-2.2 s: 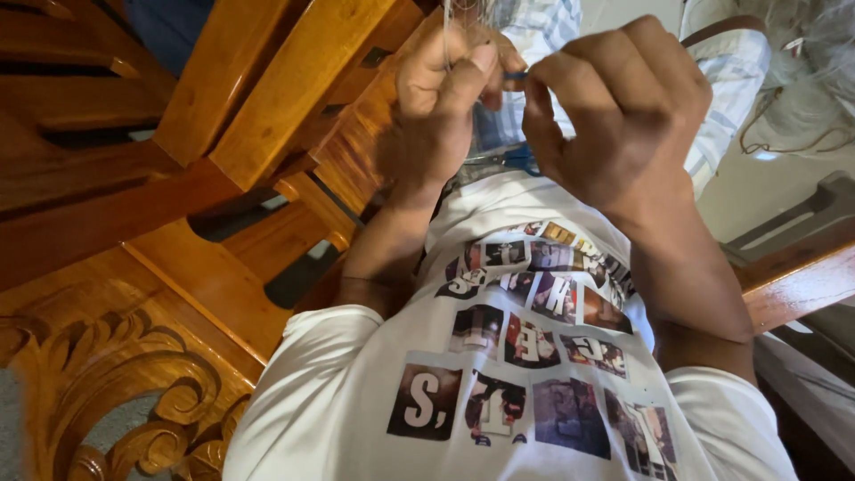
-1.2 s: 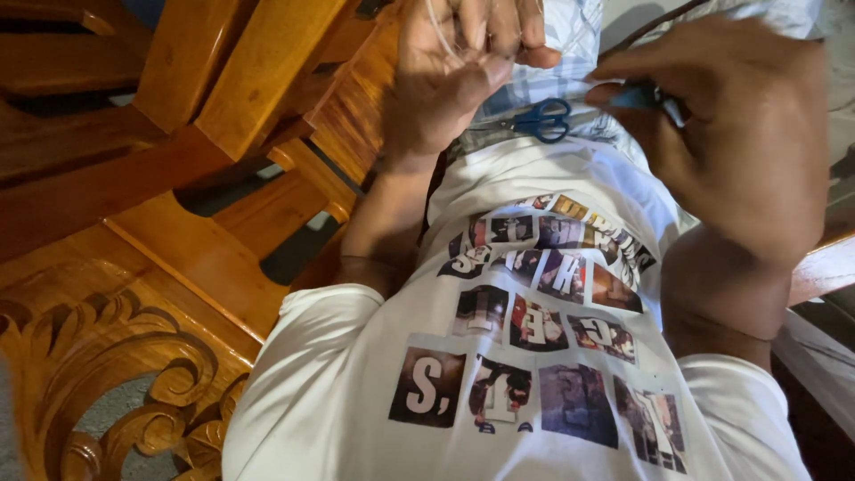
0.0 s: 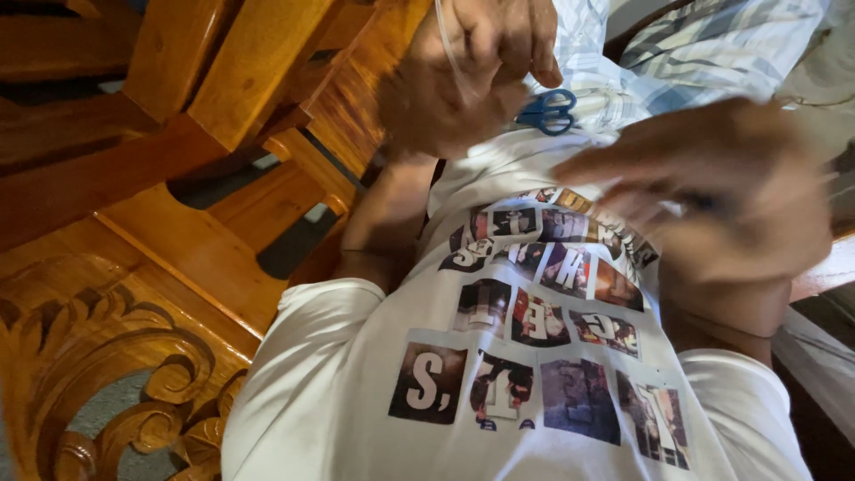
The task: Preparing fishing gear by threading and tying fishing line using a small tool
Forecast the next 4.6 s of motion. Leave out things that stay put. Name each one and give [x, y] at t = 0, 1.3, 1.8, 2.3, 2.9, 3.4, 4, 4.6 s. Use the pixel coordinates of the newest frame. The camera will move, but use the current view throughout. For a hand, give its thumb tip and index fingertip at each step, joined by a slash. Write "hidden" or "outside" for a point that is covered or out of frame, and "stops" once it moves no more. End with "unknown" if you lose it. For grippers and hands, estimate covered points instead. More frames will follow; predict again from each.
blue-handled scissors: [540, 114] [540, 114] [540, 114] [557, 107] [554, 73] [548, 3] outside [624, 130]
blue netting needle: [695, 203] hidden [562, 159] [544, 178] [525, 200] [653, 54] [610, 74] [680, 86]
clear fishing line: [448, 43] hidden hidden hidden outside outside outside [489, 14]
left hand: [520, 104]/[487, 82] outside/[504, 43] outside/[517, 36] [505, 11]/outside [524, 23]/outside [524, 4]/outside [530, 16]/[475, 9] [532, 27]/[520, 6]
right hand: [634, 219]/[570, 176] [491, 241]/[494, 236] [573, 98]/[526, 106] [521, 121]/[508, 145] [504, 177]/[498, 196] [547, 19]/[569, 23] outside [583, 99]/[591, 82]

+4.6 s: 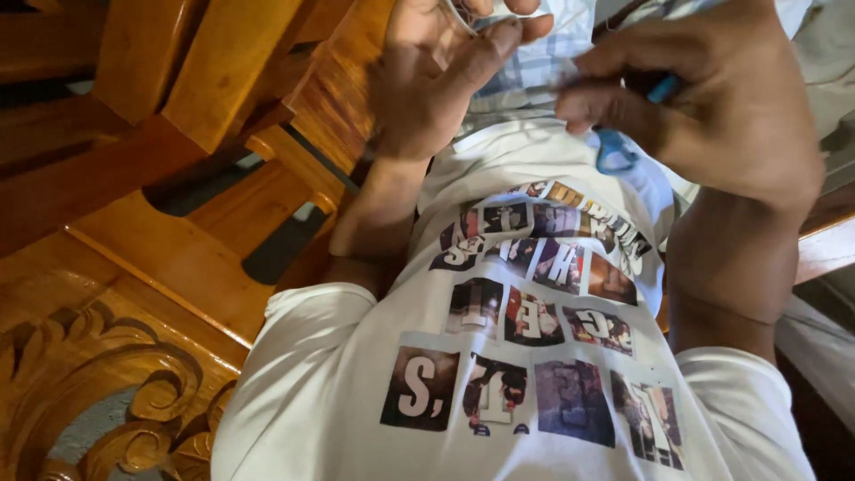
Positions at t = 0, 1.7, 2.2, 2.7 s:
blue-handled scissors: [604, 138] [590, 104] [569, 99] [557, 105]
blue netting needle: [661, 88] [587, 2] [653, 32] [651, 42]
right hand: [563, 103]/[571, 85] [554, 10]/[556, 47] [530, 66]/[550, 48] [531, 67]/[548, 50]

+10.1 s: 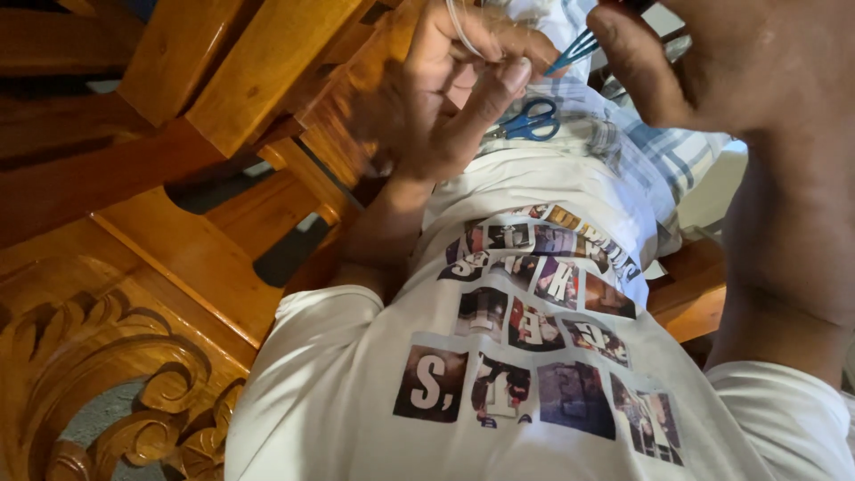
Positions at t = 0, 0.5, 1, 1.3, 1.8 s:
blue netting needle: hidden hidden [604, 35] [587, 48] [463, 176]
clear fishing line: [462, 32] [467, 34] [487, 38] [497, 36] [472, 30]
left hand: [519, 68]/[510, 50] [526, 65]/[515, 42] [540, 70]/[516, 52] [547, 73]/[527, 47] [529, 80]/[518, 59]

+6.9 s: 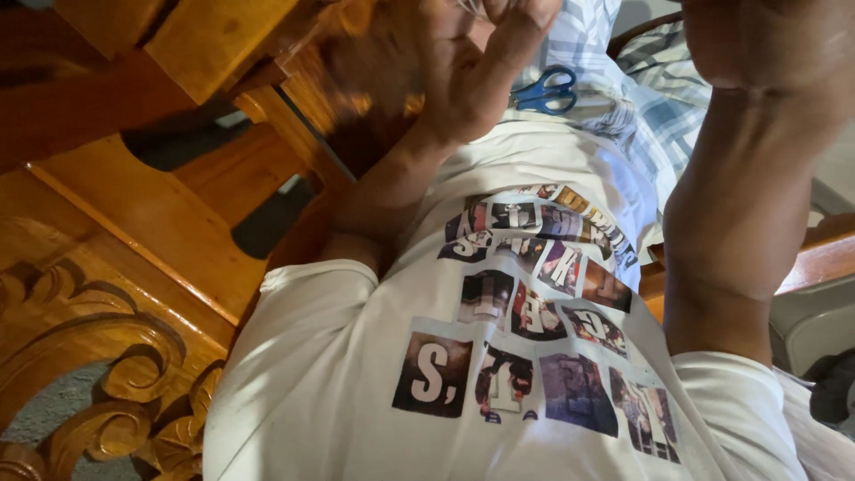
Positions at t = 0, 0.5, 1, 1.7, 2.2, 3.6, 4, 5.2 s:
blue netting needle: hidden hidden hidden [663, 79] [619, 33] [634, 131] [835, 134] hidden
clear fishing line: [470, 8] [479, 9] [479, 30] [470, 7] [496, 11] [556, 3] [497, 40] hidden
left hand: [542, 5]/[496, 35] [550, 10]/[496, 41] [562, 12]/[484, 53] [535, 45]/[518, 57] [566, 43]/[524, 77] [604, 102]/[593, 76] [615, 69]/[552, 83] unknown

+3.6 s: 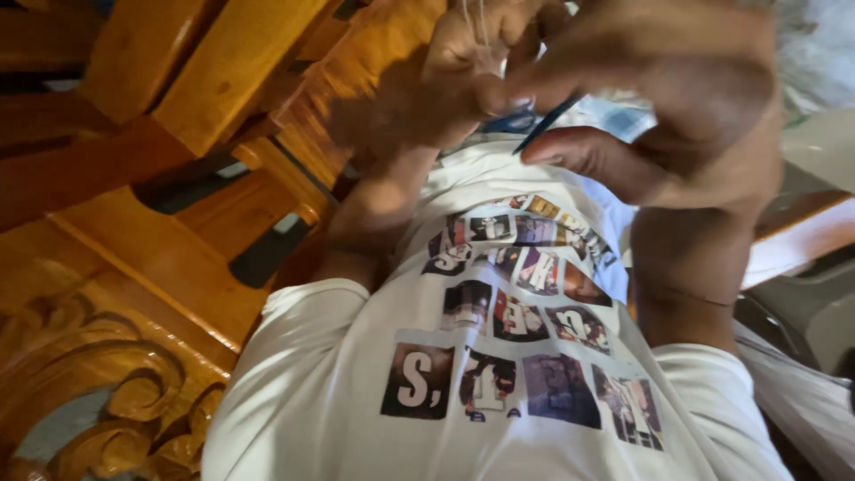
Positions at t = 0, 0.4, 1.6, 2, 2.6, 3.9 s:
blue-handled scissors: [507, 110] [507, 110] [507, 110] [515, 109] [487, 238] [562, 91]
blue netting needle: [549, 122] [728, 106] hidden hidden [561, 245] [634, 111]
clear fishing line: [477, 29] [436, 64] hidden hidden hidden [428, 40]
left hand: [526, 102]/[524, 85] [537, 76]/[488, 94] unknown
right hand: [519, 160]/[500, 92] [722, 135]/[684, 100] [469, 134]/[466, 151] [467, 133]/[473, 135] [503, 243]/[486, 217] [554, 63]/[569, 48]

